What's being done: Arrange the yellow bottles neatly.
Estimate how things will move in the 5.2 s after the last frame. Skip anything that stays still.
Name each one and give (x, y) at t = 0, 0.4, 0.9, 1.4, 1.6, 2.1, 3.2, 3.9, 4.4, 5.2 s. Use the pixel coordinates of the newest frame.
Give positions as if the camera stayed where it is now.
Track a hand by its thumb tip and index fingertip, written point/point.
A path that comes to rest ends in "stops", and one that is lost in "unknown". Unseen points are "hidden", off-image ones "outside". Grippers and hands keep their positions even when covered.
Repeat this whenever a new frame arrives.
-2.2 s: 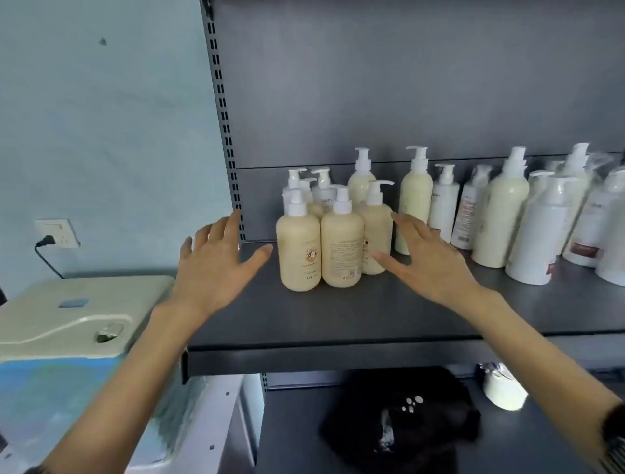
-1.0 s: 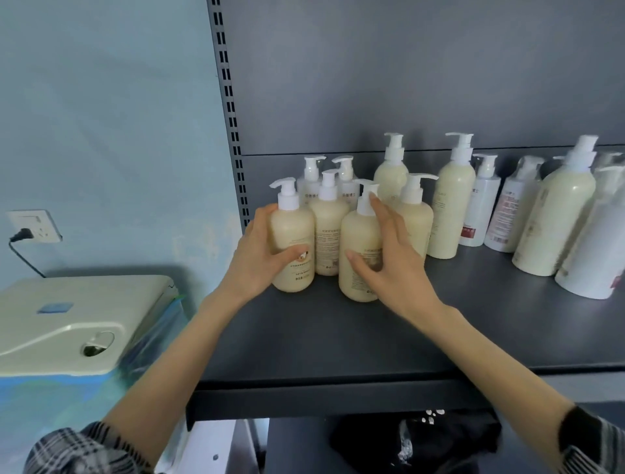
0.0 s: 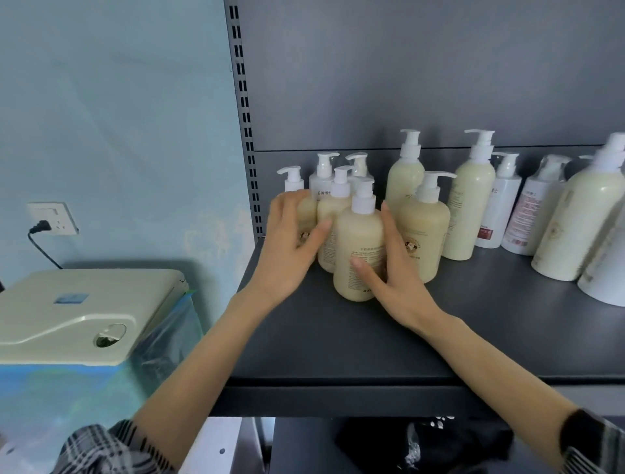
squat yellow pump bottle: (296, 215) (301, 199) stops
squat yellow pump bottle: (358, 252) (338, 258) (318, 257) (320, 256) (318, 255) (302, 247) (292, 240) stops
squat yellow pump bottle: (423, 237) (423, 237) (423, 237) (419, 236) (417, 238) (369, 250) (339, 257) stops
white pump bottle with red label: (359, 178) (359, 178) (359, 178) (359, 178) (359, 178) (359, 178) (359, 178) (359, 178) (359, 178) (362, 200)
left hand: (326, 220)/(311, 191) (348, 249)/(334, 209) (333, 244)/(319, 208) (347, 269)/(305, 211) (337, 268)/(306, 211) (312, 258)/(292, 209) (338, 266)/(317, 212) (300, 252)/(273, 206) stops
right hand: (349, 255)/(379, 202) (346, 270)/(362, 218) (382, 239)/(378, 218) (394, 246)/(443, 202) (394, 245)/(442, 200) (359, 261)/(388, 205) (338, 277)/(358, 215) (345, 266)/(359, 214) (377, 171)/(374, 153) (352, 189)/(355, 152)

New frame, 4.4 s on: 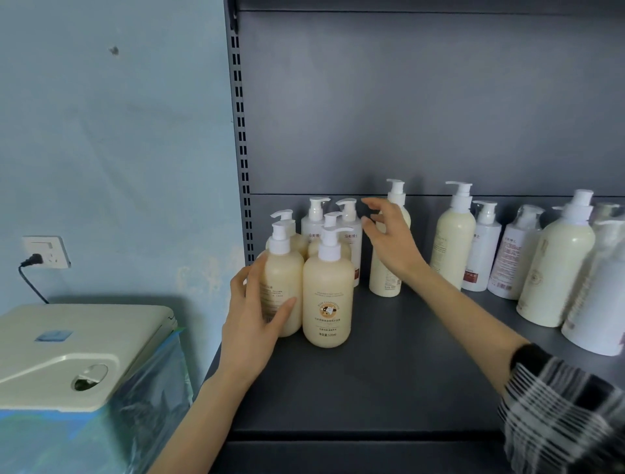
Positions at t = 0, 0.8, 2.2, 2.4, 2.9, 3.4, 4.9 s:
white pump bottle with red label: (351, 242) (349, 248) (400, 292) (419, 304) (457, 327) (514, 324) (449, 284)
white pump bottle with red label: (599, 302) (599, 302) (599, 302) (599, 302) (599, 302) (599, 302) (534, 299)
left hand: (295, 298)/(267, 251) (293, 297)/(266, 251) (391, 314)/(389, 260) (411, 331)/(397, 263) (461, 352)/(430, 270) (513, 353)/(481, 268) (459, 290)/(437, 232)
right hand: (364, 218)/(362, 201) (342, 233)/(344, 198) (393, 262)/(406, 214) (410, 268)/(419, 223) (449, 288)/(461, 233) (510, 321)/(510, 281) (539, 323)/(584, 262)

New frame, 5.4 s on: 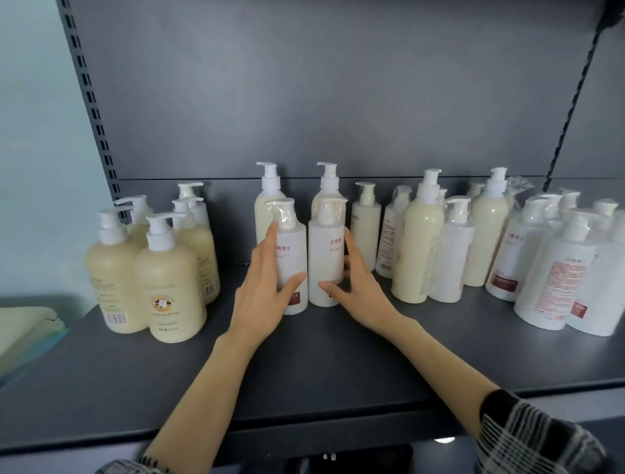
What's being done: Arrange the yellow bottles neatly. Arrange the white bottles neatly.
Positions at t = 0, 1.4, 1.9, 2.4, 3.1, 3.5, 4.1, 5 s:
white pump bottle with red label: (326, 261) (326, 242) (326, 242) (326, 242) (326, 242) (326, 242) (328, 259) (332, 259)
white pump bottle with red label: (195, 215) (195, 215) (203, 229) (214, 182) (236, 245) (251, 273) (248, 271) (252, 263)
left hand: (306, 269)/(272, 221) (195, 185)/(193, 166) (196, 191)/(193, 187) (207, 118)/(209, 111) (231, 161)/(235, 156) (255, 205)/(250, 194) (258, 244)/(230, 223) (270, 258)/(233, 223)
right hand: (318, 282)/(344, 224) (281, 256)/(298, 217) (281, 257)/(300, 216) (282, 255)/(302, 216) (283, 255)/(302, 220) (295, 251)/(323, 209) (315, 248)/(343, 222) (444, 241)/(474, 232)

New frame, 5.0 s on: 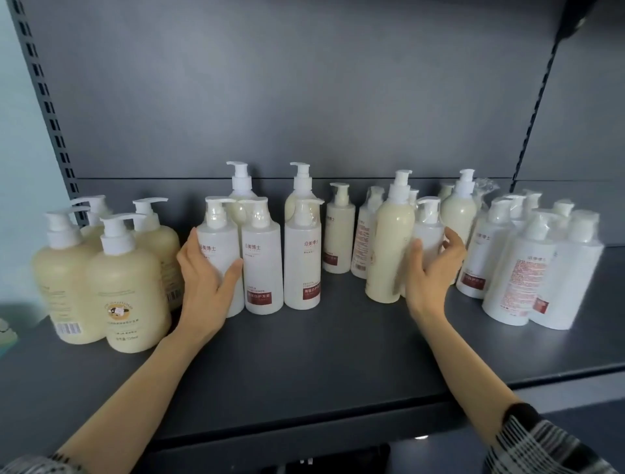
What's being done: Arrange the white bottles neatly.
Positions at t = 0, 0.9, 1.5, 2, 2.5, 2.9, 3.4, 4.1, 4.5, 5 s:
white pump bottle with red label: (426, 249) (429, 260) (404, 270) (338, 303) (342, 297) (373, 276) (327, 279) (298, 289) stops
left hand: (238, 260)/(199, 224) (241, 263)/(205, 226) (237, 259)/(206, 225) (237, 257)/(207, 226) (236, 253)/(207, 225) (238, 251)/(209, 222) (239, 250)/(212, 222) (297, 268)/(269, 227) (321, 294)/(296, 228) (320, 294)/(295, 226)
right hand: (415, 241)/(443, 231) (417, 239)/(439, 245) (408, 247)/(413, 234) (335, 288)/(346, 284) (328, 306)/(340, 278) (378, 252)/(376, 250) (327, 292)/(335, 242) (316, 307)/(314, 259) (372, 253)/(399, 226) (369, 265)/(415, 225)

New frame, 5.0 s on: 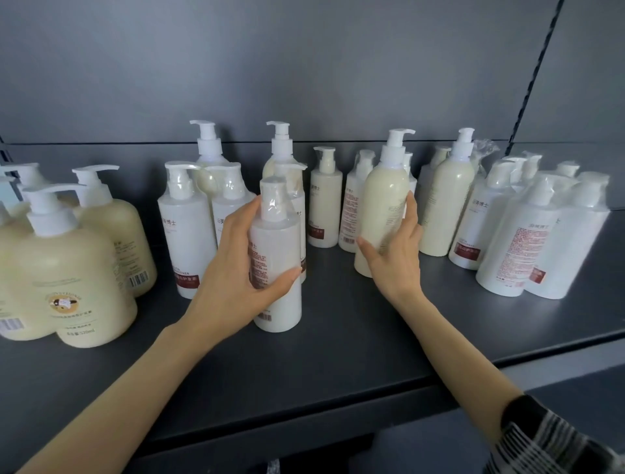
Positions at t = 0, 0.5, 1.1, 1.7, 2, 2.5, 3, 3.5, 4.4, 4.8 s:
white pump bottle with red label: (275, 269) (269, 269) (267, 269) (268, 265) (269, 265) (269, 264) (259, 262) (254, 260) (247, 265) (219, 276)
tall pale yellow pump bottle: (383, 215) (434, 207) (441, 205) (444, 215) stops
white pump bottle with red label: (405, 204) (405, 204) (405, 204) (394, 192) (391, 196) (381, 208) (351, 223) (339, 233) (304, 264) (292, 270)
left hand: (304, 274)/(271, 195) (294, 274)/(261, 196) (295, 277)/(259, 196) (293, 276)/(259, 195) (293, 274)/(263, 193) (293, 273)/(263, 193) (284, 267)/(251, 192) (281, 266)/(245, 196) (273, 263)/(236, 201) (243, 268)/(198, 199)
right hand: (358, 238)/(409, 192) (411, 241)/(460, 204) (416, 225)/(462, 185) (355, 198)/(418, 186) (360, 196)/(414, 192) (361, 194)/(395, 203) (335, 212)/(357, 199) (340, 235)/(325, 211) (311, 273)/(295, 231) (285, 279)/(308, 217)

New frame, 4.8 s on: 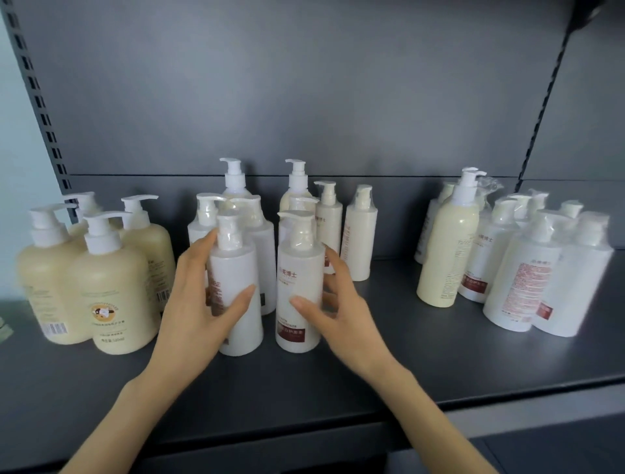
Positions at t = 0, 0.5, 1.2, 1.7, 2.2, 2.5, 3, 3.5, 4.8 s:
white pump bottle with red label: (358, 238) (358, 238) (358, 238) (351, 235) (354, 236) (355, 242) (361, 260) (360, 278) (330, 300)
left hand: (256, 289)/(223, 228) (254, 317)/(212, 247) (250, 313)/(209, 243) (252, 314)/(213, 246) (250, 312)/(213, 248) (250, 312)/(217, 248) (251, 310)/(216, 247) (250, 308)/(214, 246) (285, 332)/(211, 240)
right hand: (293, 301)/(317, 246) (289, 299)/(314, 246) (359, 241)/(400, 206) (344, 237)/(381, 204) (345, 244)/(371, 204) (346, 252)/(370, 208) (347, 273)/(372, 220) (351, 288)/(375, 232) (314, 309)/(341, 244)

